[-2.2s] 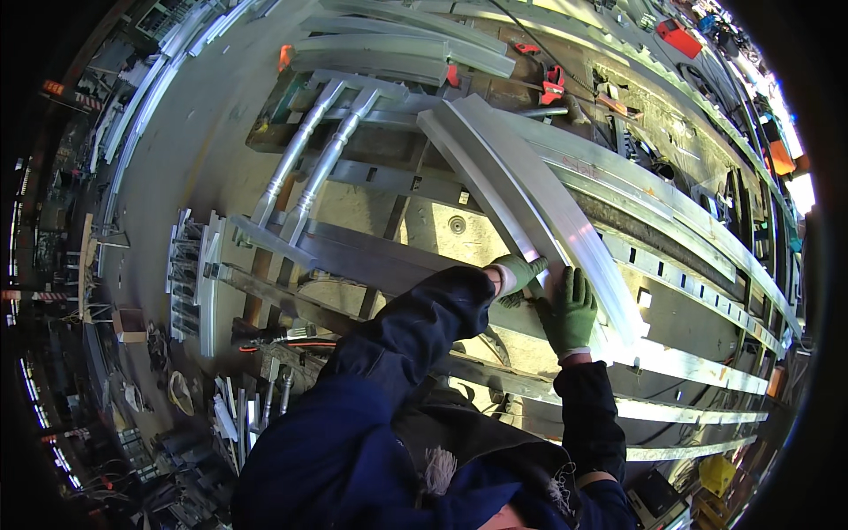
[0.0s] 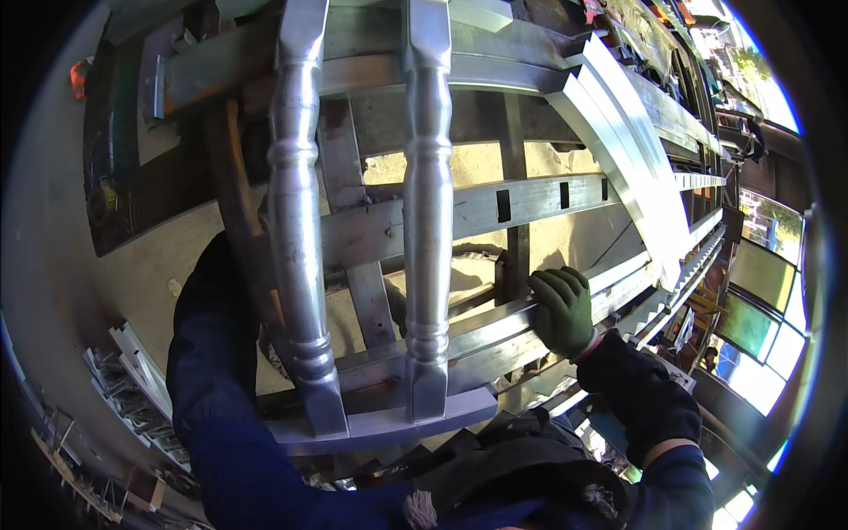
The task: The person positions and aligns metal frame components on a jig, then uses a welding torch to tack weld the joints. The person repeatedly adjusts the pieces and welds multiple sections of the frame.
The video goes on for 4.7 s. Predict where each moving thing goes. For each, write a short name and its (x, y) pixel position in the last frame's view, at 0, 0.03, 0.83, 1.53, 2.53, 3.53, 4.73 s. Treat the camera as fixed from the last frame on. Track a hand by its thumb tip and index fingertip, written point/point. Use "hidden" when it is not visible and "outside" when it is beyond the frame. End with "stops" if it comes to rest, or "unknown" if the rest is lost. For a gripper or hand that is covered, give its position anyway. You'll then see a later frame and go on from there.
metal triangle square: hidden hidden hidden (197, 287) outside outside (137, 382)
left hand: (294, 222)/(291, 216) (295, 220)/(292, 214) (300, 213)/(297, 209) (213, 307)/(216, 305) outside outside (165, 409)/(165, 402)
right hand: (538, 306)/(533, 277) (538, 306)/(533, 277) (536, 309)/(533, 281) (534, 297)/(533, 275) (504, 239)/(499, 209) (354, 504)/(339, 514) (211, 343)/(235, 322)

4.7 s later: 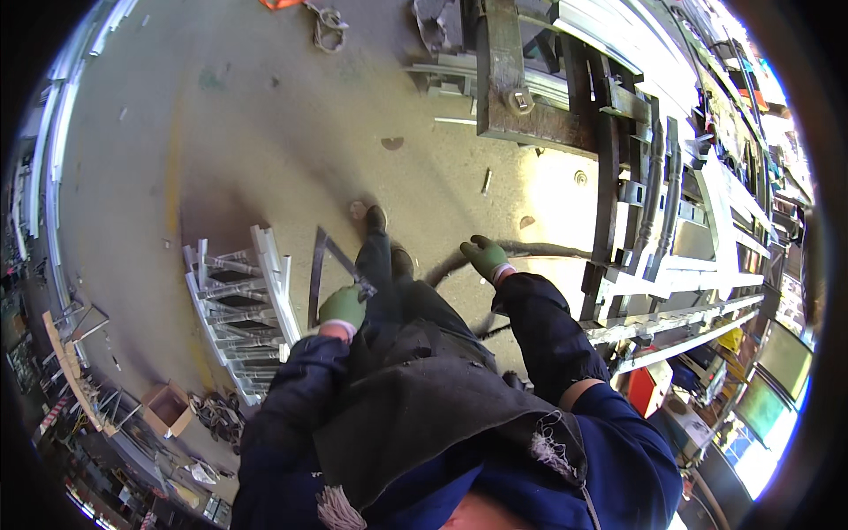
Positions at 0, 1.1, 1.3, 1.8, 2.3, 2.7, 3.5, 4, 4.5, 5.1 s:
metal triangle square: (331, 265) hidden hidden (347, 235) (479, 69) (513, 55) (606, 443) (662, 243) (684, 270) (680, 274)
marker pen: (486, 180) (518, 194) (513, 191) (415, 223) (533, 331) (494, 413) (581, 469) (652, 437) (700, 364) (718, 308)
round tape measure: (519, 101) (519, 101) (519, 101) (519, 101) (518, 107) (542, 117) (583, 468) (651, 436) (708, 373) (721, 340)
left hand: (361, 299)/(359, 294) (335, 271)/(332, 262) (344, 265)/(341, 255) (366, 251)/(365, 246) (506, 116)/(511, 80) (529, 121)/(524, 87) (602, 454)/(615, 447) (662, 281)/(669, 266) (688, 314)/(690, 290) (714, 344)/(711, 324)
right hand: (462, 244)/(473, 238) (489, 200)/(505, 204) (484, 198)/(488, 199) (408, 238)/(410, 241) (508, 336)/(505, 326) (491, 392)/(491, 377) (577, 460)/(576, 450) (647, 436)/(644, 420) (703, 367)/(695, 357) (726, 322)/(709, 318)

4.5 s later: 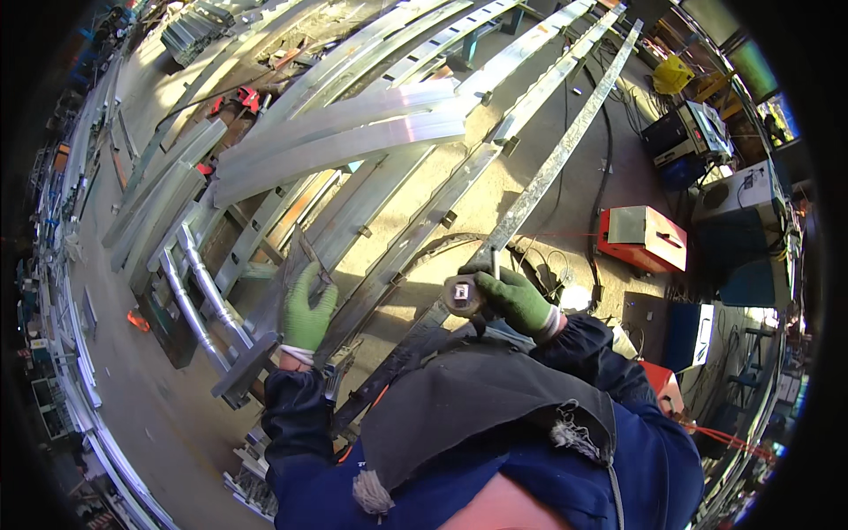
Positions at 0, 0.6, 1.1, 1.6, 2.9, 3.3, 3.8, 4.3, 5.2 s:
metal triangle square: (299, 265) (292, 281) stops
marker pen: (496, 262) (440, 164) (431, 159) (462, 68) (483, 141) (461, 146) (458, 147) (450, 157) (444, 159)
round tape measure: (461, 294) (416, 232) (454, 202) hidden (386, 221) (367, 187) (362, 195) (371, 191) (371, 193)
left hand: (338, 292)/(321, 268) (448, 231)/(419, 218) (493, 205)/(466, 195) (454, 192)/(479, 190) (418, 182)/(395, 166) (401, 150)/(386, 148) (394, 156)/(380, 154) stops
right hand: (477, 277)/(460, 276) (434, 174)/(424, 207) (425, 183)/(432, 198) (481, 86)/(464, 85) (460, 141)/(456, 123) (451, 138)/(452, 124) (448, 140)/(451, 125) (437, 151)/(424, 128) (424, 160)/(421, 145)

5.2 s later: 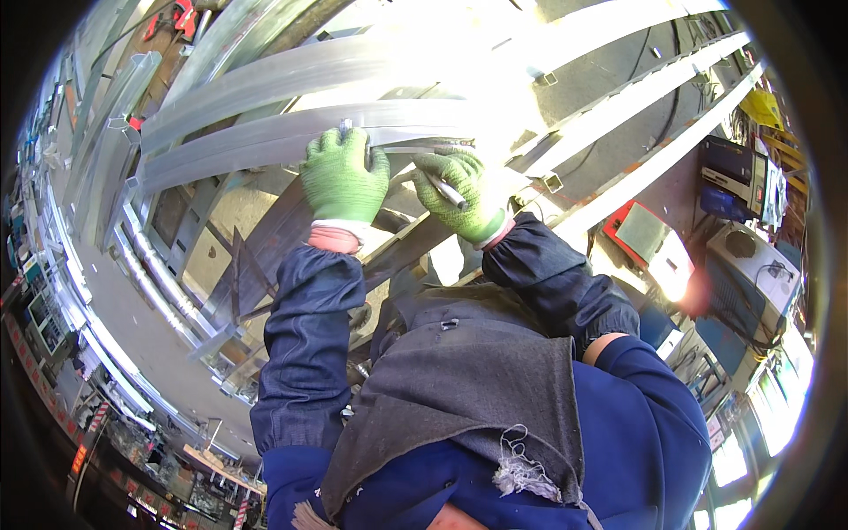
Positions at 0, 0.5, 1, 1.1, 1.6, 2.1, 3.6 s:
bundle of silver metal tubes: (302, 106) (296, 110) (296, 108) (297, 108) (297, 108) (294, 110) (272, 111)
marker pen: (448, 192) (441, 194) (437, 194) (437, 194) (437, 194) (516, 188) (457, 169)
round tape measure: (354, 139) (355, 138) (352, 137) (353, 137) (353, 137) (350, 140) (341, 168)
left hand: (377, 149)/(362, 139) (379, 150)/(364, 139) (379, 152)/(366, 140) (379, 153)/(366, 141) (381, 152)/(367, 140) (381, 151)/(367, 141) (367, 157)/(352, 154)
right hand: (418, 179)/(419, 160) (422, 181)/(416, 160) (428, 187)/(413, 159) (427, 188)/(413, 159) (421, 186)/(414, 160) (469, 158)/(473, 138) (421, 155)/(409, 127)

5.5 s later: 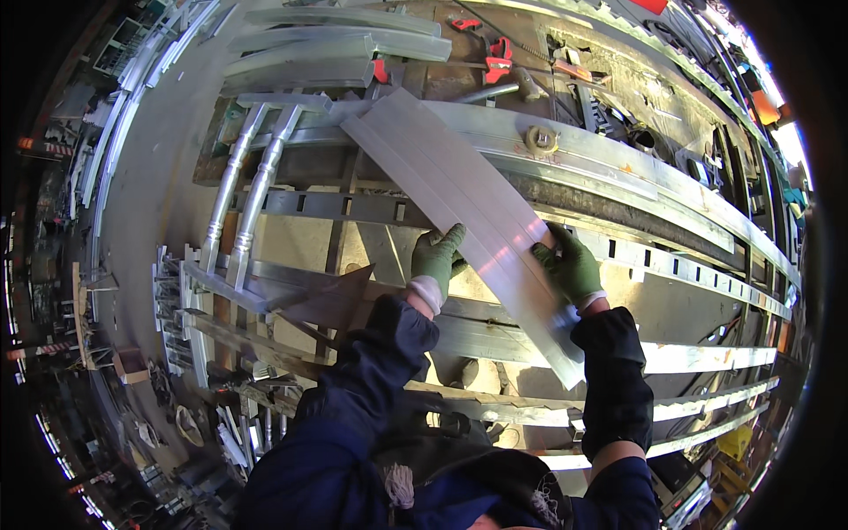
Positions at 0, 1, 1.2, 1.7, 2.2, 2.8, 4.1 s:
bundle of silver metal tubes: (464, 205) (518, 267) (519, 267) (543, 285) (536, 284) (534, 285) (522, 279)
marker pen: (556, 246) (571, 400) (567, 398) (567, 385) (569, 373) stops
left hand: (462, 229)/(459, 229) (441, 221)/(446, 224) (441, 221)/(448, 226) (498, 271)/(505, 239) (551, 287)/(564, 249) (556, 287)/(562, 256) (561, 282)/(557, 264)
right hand: (536, 251)/(545, 227) (571, 384)/(593, 374) (568, 385)/(590, 375) (570, 374)/(596, 367) (567, 364)/(598, 356) stops

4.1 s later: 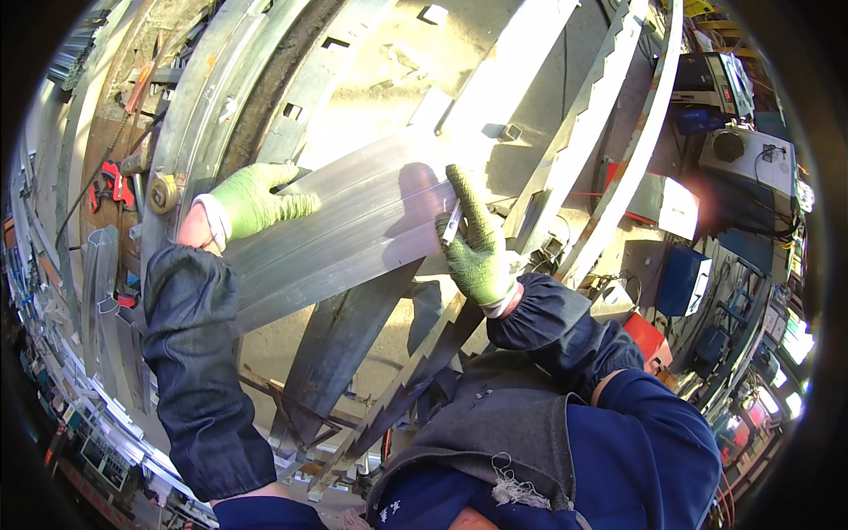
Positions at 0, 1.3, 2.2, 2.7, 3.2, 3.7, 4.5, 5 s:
bundle of silver metal tubes: (318, 236) (302, 243) (274, 245) (274, 245) (274, 245) (274, 245) (232, 260) (225, 260)
marker pen: (452, 223) (466, 224) (471, 223) (497, 191) (498, 204) (492, 126) (271, 185) (275, 188)
left hand: (318, 208)/(308, 189) (270, 345)/(263, 338) (267, 317)/(280, 306) (319, 367)/(292, 348) (327, 362)/(309, 353) (328, 364)/(305, 356) (269, 280)/(276, 274) (261, 271)/(259, 267)
right hand: (444, 221)/(452, 172) (449, 247)/(466, 178) (462, 234)/(470, 174) (468, 217)/(491, 152) (469, 231)/(484, 170) (468, 140)/(477, 96) (267, 215)/(254, 167) (268, 217)/(260, 177)

